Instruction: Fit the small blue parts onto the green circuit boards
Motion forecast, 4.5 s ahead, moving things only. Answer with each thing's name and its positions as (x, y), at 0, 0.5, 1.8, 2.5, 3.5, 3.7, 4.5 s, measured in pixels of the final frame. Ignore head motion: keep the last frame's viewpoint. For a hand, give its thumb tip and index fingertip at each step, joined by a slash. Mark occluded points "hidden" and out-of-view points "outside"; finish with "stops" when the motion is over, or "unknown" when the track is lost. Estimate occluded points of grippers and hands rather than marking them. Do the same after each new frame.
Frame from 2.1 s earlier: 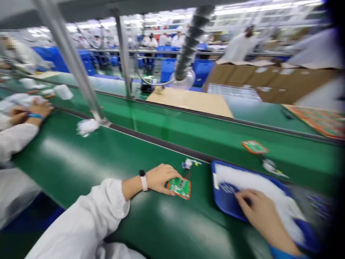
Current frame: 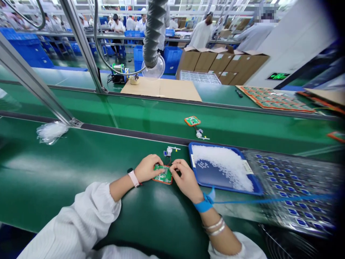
green circuit board in orange housing: (163, 175) (170, 175) (167, 178) (169, 174) (131, 109) stops
green circuit board in orange housing: (192, 121) (192, 121) (192, 121) (192, 121) (152, 112) (154, 111) (182, 168)
left hand: (164, 173)/(164, 167) (171, 191)/(173, 168) (170, 171)/(170, 173) (168, 184)/(170, 163) (159, 116)/(150, 112) (156, 115)/(151, 108) (176, 182)/(185, 166)
right hand: (175, 167)/(174, 170) (210, 166)/(210, 169) (172, 170)/(171, 174) (200, 162)/(199, 164) (206, 162)/(206, 165) (211, 162)/(210, 164) (209, 164)/(208, 167)

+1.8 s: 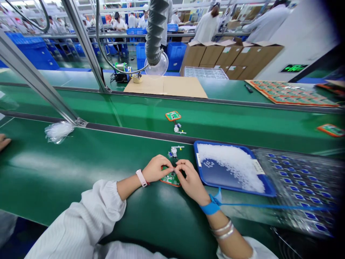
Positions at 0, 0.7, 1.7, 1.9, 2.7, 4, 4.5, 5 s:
green circuit board in orange housing: (171, 178) (174, 173) (82, 105) stops
green circuit board in orange housing: (173, 116) (173, 116) (155, 110) (157, 109) (190, 168) (165, 175) (166, 173) (172, 177)
left hand: (174, 170)/(174, 172) (172, 183)/(174, 162) (162, 115)/(153, 110) (160, 114)/(154, 107) (181, 182)/(190, 166) (169, 168)/(169, 170) (170, 186)/(169, 168) (176, 192)/(176, 173)
right hand: (176, 169)/(175, 173) (206, 161)/(205, 164) (212, 161)/(212, 164) (217, 161)/(217, 163) (216, 163)/(215, 166) (172, 167)/(173, 172) (199, 162)/(198, 165) (214, 162)/(214, 165)

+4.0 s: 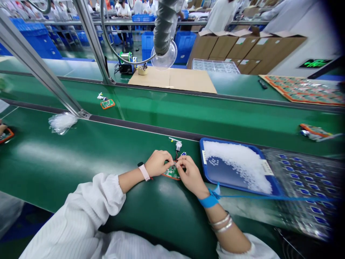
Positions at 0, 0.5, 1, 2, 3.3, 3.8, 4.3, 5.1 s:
green circuit board in orange housing: (172, 172) (172, 170) (179, 174) (178, 177) (147, 116) (99, 108) stops
left hand: (173, 164)/(173, 166) (174, 182)/(173, 164) (179, 188)/(180, 169) (178, 169)/(179, 171) (150, 119)/(148, 108) (156, 141)/(156, 133) (157, 143)/(157, 137) (157, 143)/(157, 138)
right hand: (177, 163)/(177, 168) (205, 160)/(203, 162) (220, 160)/(220, 164) (182, 169)/(182, 174) (230, 164)/(223, 161) (230, 167)/(222, 165) (234, 168)/(226, 166) (234, 168)/(224, 165)

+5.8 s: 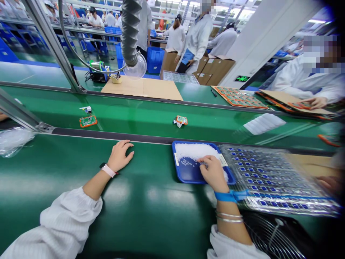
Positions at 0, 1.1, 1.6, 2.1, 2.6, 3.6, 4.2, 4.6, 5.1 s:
green circuit board in orange housing: (181, 120) (181, 120) (181, 120) (181, 120) (181, 120) hidden (148, 121) (153, 160) (151, 170)
left hand: (133, 152)/(133, 146) (133, 152)/(133, 146) (135, 152)/(136, 147) (160, 168)/(157, 166) (154, 171)/(150, 170) (147, 120)/(142, 114) (150, 127)/(147, 116) (154, 171)/(157, 155) (152, 181)/(156, 165)
right hand: (204, 165)/(197, 162) (200, 165)/(193, 162) (201, 165)/(195, 162) (199, 163)/(195, 164) (197, 162)/(195, 163) (197, 158)/(195, 155) (197, 158)/(195, 158) (194, 161)/(192, 163) (195, 163)/(195, 166)

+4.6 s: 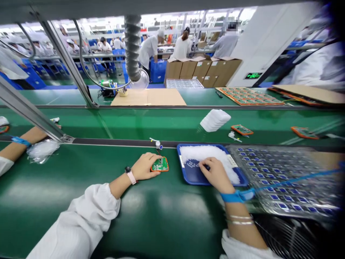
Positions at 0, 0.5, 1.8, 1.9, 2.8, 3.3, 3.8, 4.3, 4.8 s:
green circuit board in orange housing: (160, 165) (157, 174) (156, 179) (155, 178) (155, 176) (156, 178) (155, 178) (135, 118) (125, 129)
left hand: (161, 175)/(163, 159) (159, 184)/(162, 168) (159, 171)/(160, 173) (159, 171)/(159, 173) (160, 171)/(160, 172) (160, 171)/(160, 173) (160, 192)/(163, 169) (140, 123)/(132, 114) (128, 128)/(124, 123)
right hand: (200, 164)/(200, 167) (202, 167)/(202, 169) (161, 171)/(162, 176) (162, 171)/(162, 175) (181, 166)/(180, 169) (162, 171)/(163, 175) (179, 166)/(179, 168) (203, 163)/(204, 166) (205, 166)/(202, 168)

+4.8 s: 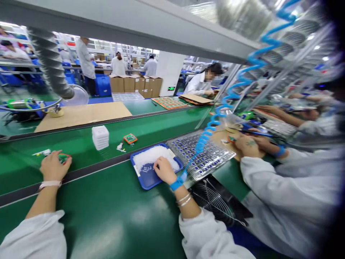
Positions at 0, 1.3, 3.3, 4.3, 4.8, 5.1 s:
green circuit board in orange housing: (130, 139) (120, 144) (118, 196) (121, 202) stops
left hand: (69, 156)/(61, 151) (120, 144)/(119, 141) (115, 199)/(115, 181) (109, 198)/(106, 196) (115, 196)/(112, 195) (118, 193)/(114, 194)
right hand: (156, 166)/(154, 168) (153, 166)/(153, 167) (151, 162)/(150, 165) (117, 193)/(117, 194) (121, 192)/(121, 195) (121, 193)/(122, 195)

